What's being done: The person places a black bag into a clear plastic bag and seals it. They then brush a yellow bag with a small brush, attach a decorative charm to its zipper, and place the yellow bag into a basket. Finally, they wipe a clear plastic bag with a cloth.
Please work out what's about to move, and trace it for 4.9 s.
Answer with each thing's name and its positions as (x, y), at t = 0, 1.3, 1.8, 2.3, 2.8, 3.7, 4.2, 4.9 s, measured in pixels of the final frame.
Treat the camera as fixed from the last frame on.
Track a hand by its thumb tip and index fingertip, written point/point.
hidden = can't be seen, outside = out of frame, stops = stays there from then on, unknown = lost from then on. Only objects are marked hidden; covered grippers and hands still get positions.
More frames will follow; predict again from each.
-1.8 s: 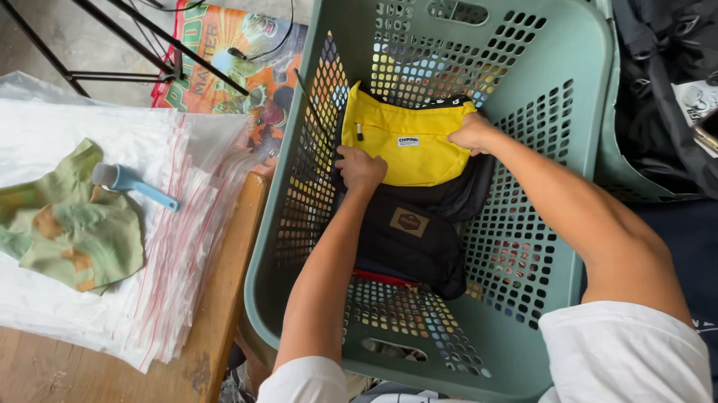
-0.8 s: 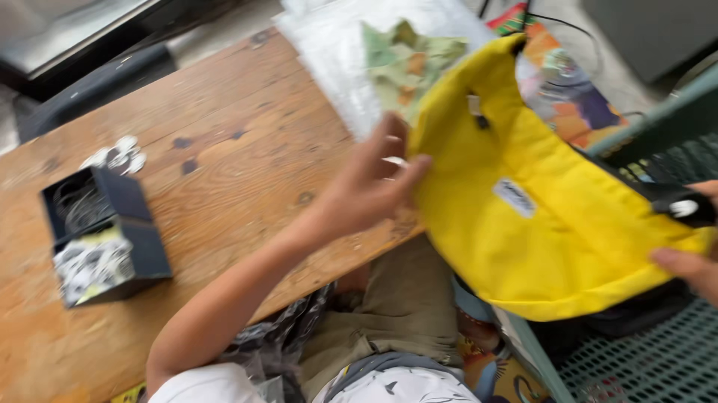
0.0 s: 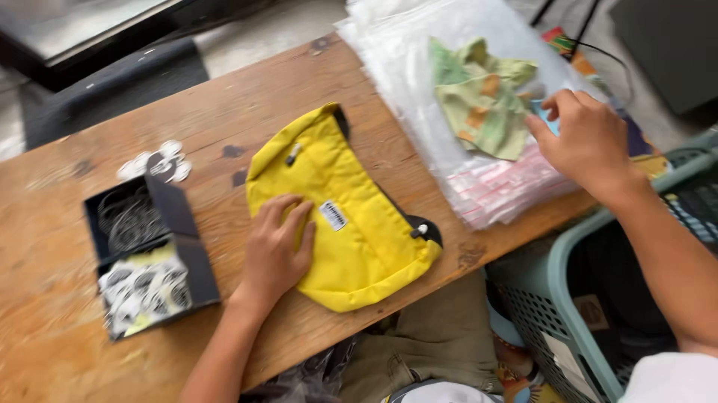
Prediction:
yellow zippered bag: (337, 218) (327, 216) (325, 214) (325, 215) (327, 214) (323, 213) stops
small light blue brush: (543, 113) (326, 124) (428, 258) (379, 167) (378, 216) (322, 151) (301, 139) (400, 272)
right hand: (531, 121)/(549, 113) (327, 129)/(318, 130) (433, 254)/(423, 261) (380, 171)/(370, 170) (380, 220)/(378, 216) (349, 177)/(317, 155) (333, 178)/(295, 146) (395, 280)/(389, 274)

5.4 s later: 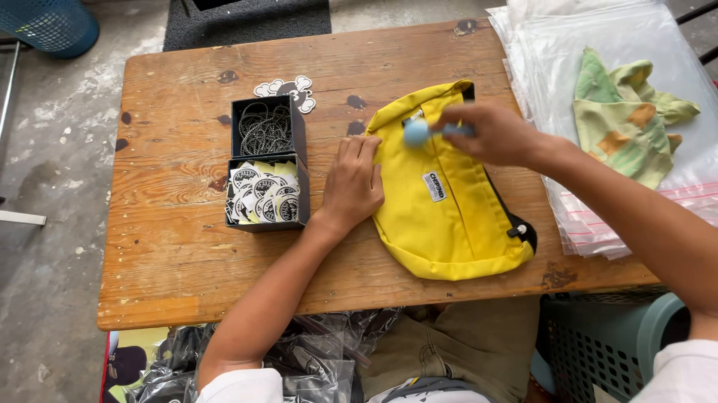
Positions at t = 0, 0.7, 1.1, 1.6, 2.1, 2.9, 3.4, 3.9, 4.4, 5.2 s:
yellow zippered bag: (443, 187) (446, 179) (444, 177) (443, 183) (430, 166) (433, 148) (444, 164) (439, 158) (431, 157) (431, 153)
small light blue brush: (431, 131) (413, 112) (438, 284) (467, 257) (464, 225) (486, 172) (445, 230) (507, 180) (405, 262) (453, 201)
left hand: (373, 169)/(380, 141) (369, 168)/(360, 130) (386, 161)/(375, 131) (396, 183)/(412, 154) (394, 181)/(391, 145) (420, 188)/(409, 201) (433, 193)/(423, 207) (431, 189)/(418, 207) (421, 185)/(424, 197) (412, 204)/(420, 194)
right hand: (449, 139)/(437, 135) (423, 125)/(414, 112) (446, 274)/(436, 287) (478, 249)/(467, 257) (463, 258)/(466, 216) (494, 185)/(498, 177) (455, 238)/(458, 226) (518, 192)/(523, 182) (415, 265)/(420, 259) (473, 224)/(466, 197)

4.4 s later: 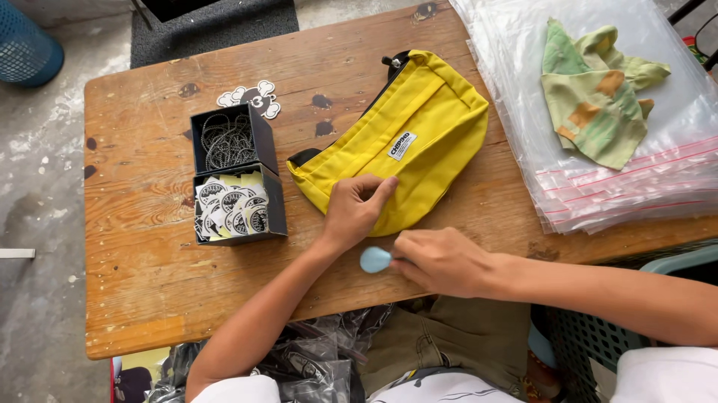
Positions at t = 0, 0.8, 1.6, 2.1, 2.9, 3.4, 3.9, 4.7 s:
yellow zippered bag: (398, 151) (398, 146) (413, 123) (405, 184) (417, 191) (416, 199) (418, 191) (417, 193)
small light blue brush: (384, 260) (427, 192) (550, 90) (490, 133) (418, 116) (369, 106) (419, 273) (430, 145)
left hand: (391, 180)/(396, 192) (385, 201)/(392, 190) (371, 238)/(358, 149) (371, 166)/(367, 168) (367, 179)/(365, 195) (364, 179)/(365, 195) (363, 179)/(366, 192) (378, 200)/(381, 183)
right hand: (394, 261)/(398, 255) (450, 214)/(440, 187) (528, 101)/(526, 120) (472, 146)/(476, 153) (429, 135)/(426, 123) (379, 112)/(372, 105) (431, 271)/(427, 271) (449, 155)/(440, 147)

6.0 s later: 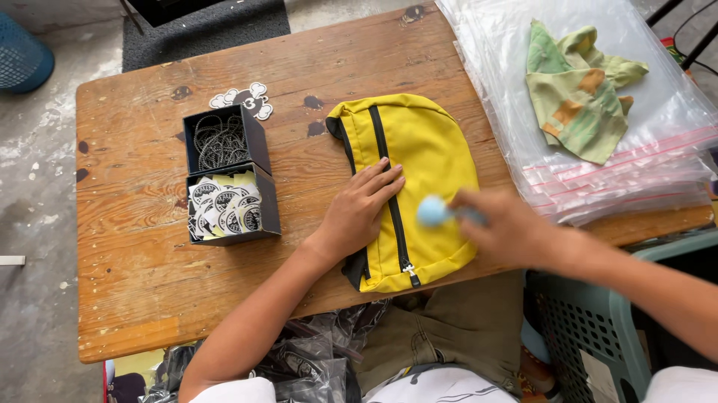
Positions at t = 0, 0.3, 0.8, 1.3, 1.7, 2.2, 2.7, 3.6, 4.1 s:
yellow zippered bag: (409, 193) (412, 193) (412, 192) (412, 193) (416, 194) (420, 193) (413, 143) (398, 191) (399, 195)
small light blue brush: (447, 212) (431, 197) (392, 266) (381, 128) (399, 253) (344, 175) (426, 64) (559, 56) hidden
left hand: (380, 198)/(406, 180) (381, 199)/(407, 180) (364, 186)/(381, 167) (357, 179)/(361, 151) (355, 168)/(355, 145) (301, 160)/(307, 144) (290, 176)/(296, 163) (417, 222)/(426, 186) (250, 208)/(251, 196)
right hand: (463, 227)/(453, 213) (448, 204)/(429, 185) (413, 272)/(396, 261) (397, 142)/(389, 129) (417, 254)/(405, 243) (357, 197)/(368, 173) (420, 115)/(434, 106) (573, 89)/(569, 69) (452, 87)/(469, 77)

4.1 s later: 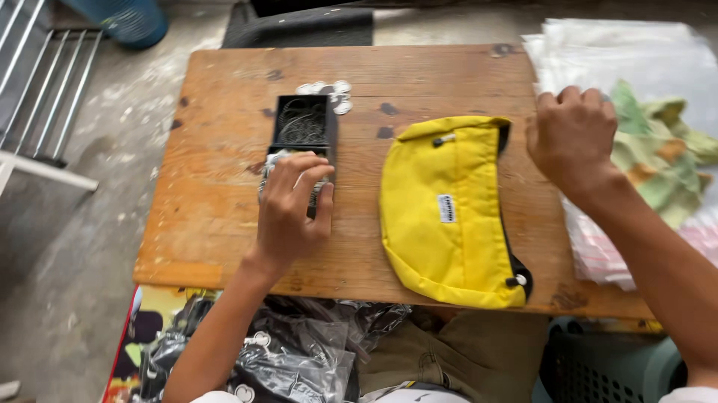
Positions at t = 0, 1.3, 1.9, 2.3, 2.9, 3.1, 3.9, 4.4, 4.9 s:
black and white crossbones charm: (330, 95) (330, 95) (351, 99) (394, 102) (508, 195) (502, 200) (511, 204) (506, 204) (513, 202)
thin metal ball chain: hidden (342, 48) hidden hidden (591, 183) (550, 184) (521, 211) stops
left hand: (327, 182)/(331, 172) (313, 187)/(311, 148) (314, 186)/(312, 146) (318, 188)/(316, 147) (503, 195)/(498, 186) (496, 202)/(492, 194) (501, 208)/(496, 200) (492, 207)/(489, 198) (496, 209)/(493, 201)
right hand: (529, 122)/(549, 117) (358, 29)/(341, 39) (343, 119)/(348, 82) (398, 92)/(401, 66) (594, 182)/(582, 156) (565, 194)/(556, 180) (530, 212)/(519, 206) (520, 216)/(514, 206) (521, 214)/(513, 206)

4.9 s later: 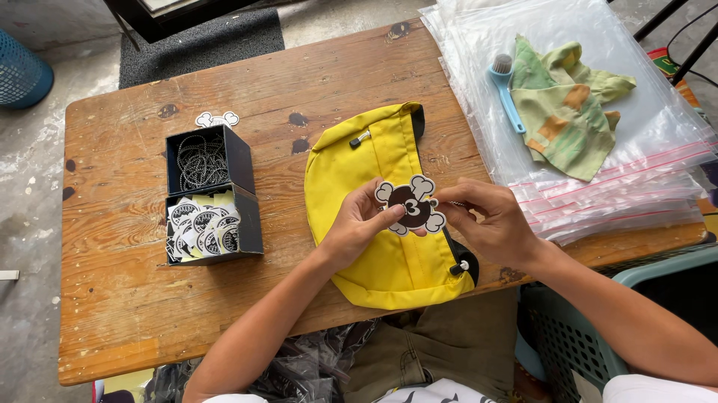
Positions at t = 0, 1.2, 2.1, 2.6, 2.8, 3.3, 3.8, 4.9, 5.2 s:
black and white crossbones charm: (411, 207) (410, 212) (414, 250) stops
thin metal ball chain: (438, 203) (437, 204) (434, 250) (438, 259) (443, 257) (449, 253) (457, 235) (478, 242) (479, 242)
left hand: (409, 210)/(406, 200) (415, 214)/(407, 208) (397, 254)/(394, 201) (411, 232)/(433, 220) (438, 253)/(444, 240) (450, 243)/(450, 237) (447, 230)/(449, 234) (454, 243)/(464, 243) (453, 246)/(462, 247)
right hand: (438, 205)/(428, 199) (444, 206)/(440, 197) (447, 243)/(447, 242) (446, 244)/(436, 244) (448, 245)/(442, 240) (455, 238)/(452, 228) (452, 283)/(459, 266) (483, 236)/(484, 235) (484, 236)/(484, 235)

